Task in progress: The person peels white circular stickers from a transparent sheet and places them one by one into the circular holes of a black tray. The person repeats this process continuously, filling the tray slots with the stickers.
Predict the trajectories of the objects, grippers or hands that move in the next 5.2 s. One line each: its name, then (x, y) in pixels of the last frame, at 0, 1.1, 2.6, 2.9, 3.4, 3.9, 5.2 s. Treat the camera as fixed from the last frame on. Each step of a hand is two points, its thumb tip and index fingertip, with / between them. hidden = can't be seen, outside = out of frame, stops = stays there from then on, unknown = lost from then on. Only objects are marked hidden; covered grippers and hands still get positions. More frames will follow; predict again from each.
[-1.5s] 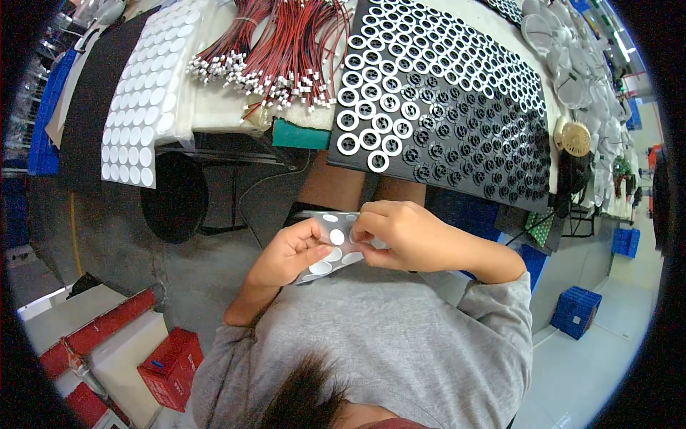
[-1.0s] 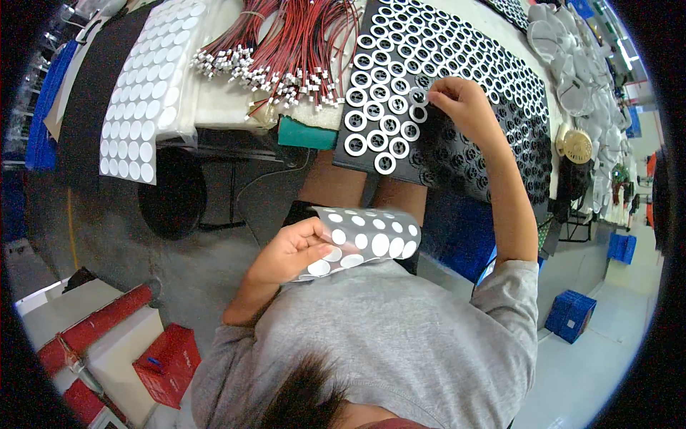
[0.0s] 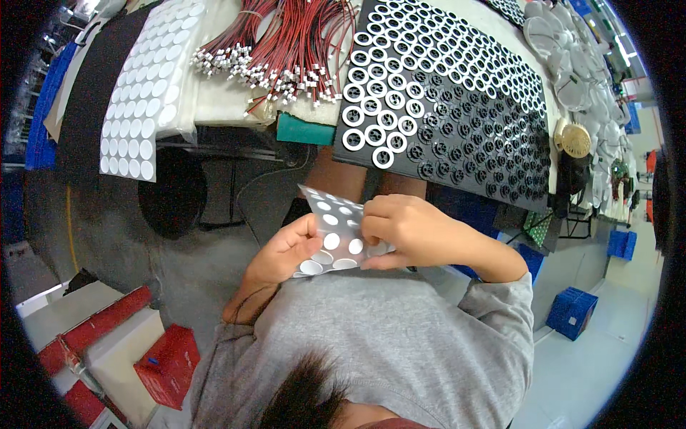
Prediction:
transparent sticker sheet: (339, 234) (328, 221) (354, 237) (354, 236) (326, 229) (341, 259) (341, 239)
left hand: (321, 235)/(332, 234) (311, 230)/(330, 218) (311, 236)/(326, 231) (311, 240)/(332, 227) (283, 220)/(302, 214) (326, 276)/(335, 253) (318, 258)/(312, 261)
right hand: (370, 262)/(378, 237) (363, 237)/(371, 223) (430, 77)/(437, 76) (426, 82)/(429, 78) (371, 261)/(382, 232) (374, 257)/(379, 245) (440, 89)/(444, 90)

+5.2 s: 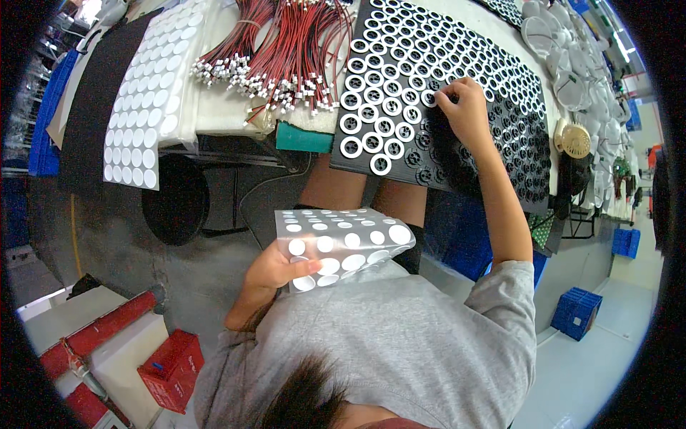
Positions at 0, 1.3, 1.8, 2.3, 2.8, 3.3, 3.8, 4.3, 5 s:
transparent sticker sheet: (341, 245) (320, 262) (317, 249) (325, 256) (327, 261) (319, 242) (336, 238) (320, 269) (341, 265)
white ring sticker: hidden hidden (412, 134) (434, 86) stops
left hand: (318, 264)/(313, 266) (298, 284)/(316, 245) (279, 286)/(289, 239) (282, 290)/(293, 240) (285, 285)/(299, 246) (290, 251)/(315, 212) (304, 260)/(273, 185) (334, 250)/(330, 248) (337, 259)/(333, 259)
right hand: (439, 94)/(443, 95) (372, 255)/(369, 254) (424, 123)/(423, 126) (443, 83)/(448, 84) (446, 83)/(455, 85) (369, 260)/(369, 228) (372, 259)/(372, 241) (343, 265)/(331, 244) (365, 242)/(360, 235)

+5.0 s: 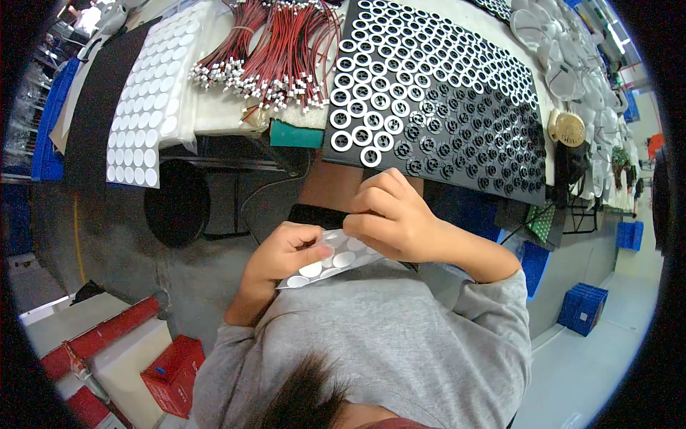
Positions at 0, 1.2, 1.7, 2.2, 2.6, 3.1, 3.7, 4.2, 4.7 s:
transparent sticker sheet: (334, 257) (334, 239) (335, 253) (334, 242) (331, 241) (331, 236) (336, 243) (339, 238) (340, 238)
white ring sticker: hidden hidden hidden (406, 180) (414, 167) stops
white ring sticker: hidden hidden hidden hidden hidden hidden (364, 221) (415, 132) (415, 132)
left hand: (331, 252)/(327, 253) (319, 241)/(321, 239) (328, 251)/(333, 242) (306, 226)/(315, 216) (311, 230)/(319, 219) (312, 236)/(314, 235) (312, 231)/(323, 221) (297, 226)/(306, 217) (303, 229)/(311, 221)
right hand: (357, 233)/(351, 225) (405, 159)/(411, 148) (361, 234)/(368, 223) (419, 185)/(425, 180) (424, 165)/(431, 163) (411, 178)/(418, 165) (374, 217)/(380, 209) (426, 129)/(431, 129) (426, 132)/(430, 127)

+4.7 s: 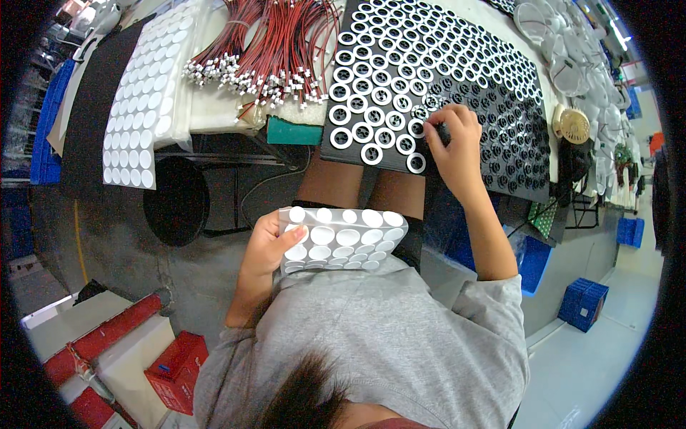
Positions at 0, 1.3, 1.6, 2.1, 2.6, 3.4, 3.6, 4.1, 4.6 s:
transparent sticker sheet: (341, 237) (342, 240) (342, 238) (338, 234) (335, 236) (324, 240) (326, 240) (321, 244) (323, 237)
white ring sticker: hidden hidden hidden hidden hidden hidden hidden (408, 153) (416, 104)
left hand: (302, 228)/(311, 220) (305, 233)/(314, 223) (304, 232)/(313, 221) (307, 232)/(315, 220) (305, 228)/(301, 231) (285, 236)/(294, 224) (289, 234)/(298, 224) (277, 234)/(283, 222) (283, 231)/(291, 218)
right hand: (428, 127)/(433, 122) (405, 135)/(416, 121) (386, 204)/(385, 171) (374, 233)/(375, 213) (375, 229)/(378, 219) (365, 233)/(365, 224) (369, 232)/(367, 223) (421, 149)/(425, 146) (428, 99)/(433, 103)

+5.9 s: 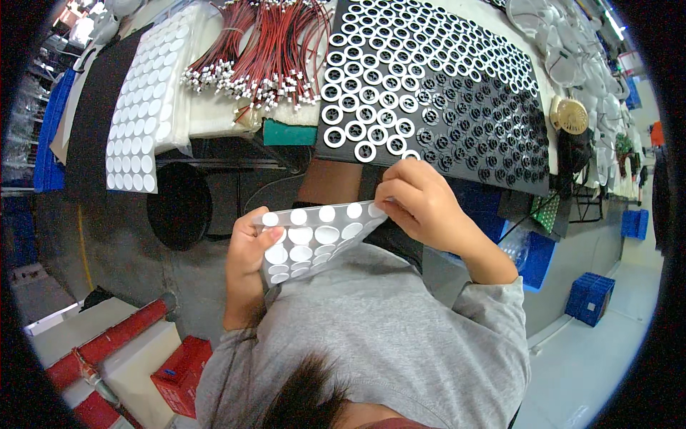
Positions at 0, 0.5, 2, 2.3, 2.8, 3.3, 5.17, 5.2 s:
transparent sticker sheet: (317, 236) (319, 230) (324, 238) (328, 233) (345, 232) (358, 255) stops
white ring sticker: (376, 209) (428, 140) (427, 130) stops
left hand: (279, 228)/(275, 229) (272, 221)/(277, 207) (283, 231)/(285, 219) (275, 222)/(286, 217) (339, 243)/(339, 229) (362, 231)/(357, 232) (375, 237)/(373, 231) (379, 238)/(379, 230)
right hand: (382, 205)/(386, 198) (439, 137)/(442, 136) (382, 227)/(379, 204) (381, 227)/(382, 205) (361, 245)/(355, 230) (389, 237)/(384, 224) (380, 242)/(378, 213) (378, 246)/(376, 219)

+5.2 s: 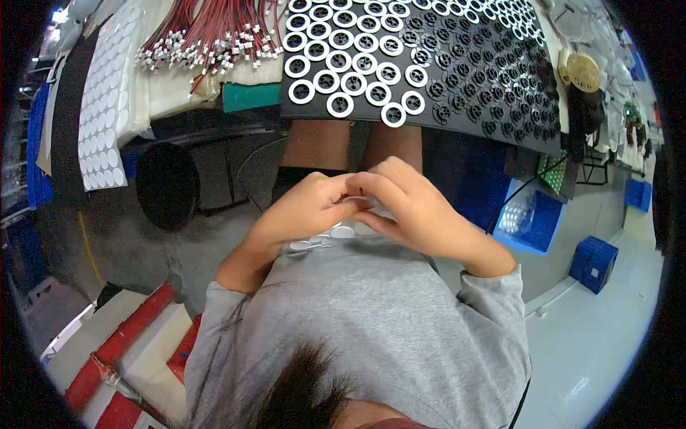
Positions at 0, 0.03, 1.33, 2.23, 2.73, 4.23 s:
transparent sticker sheet: (337, 230) (342, 228) (376, 189) (393, 165) (387, 160) (376, 162)
white ring sticker: hidden hidden (402, 152) (441, 114) (444, 116) hidden
left hand: (363, 204)/(361, 197) (368, 206)/(369, 196) (396, 140)/(398, 143) (381, 155)/(392, 111) (375, 148)/(373, 96) (363, 147)/(364, 99)
right hand: (368, 212)/(363, 179) (366, 217)/(361, 185) (408, 159)/(418, 140) (454, 113)/(460, 116) (436, 132)/(438, 112) (402, 133)/(405, 119)

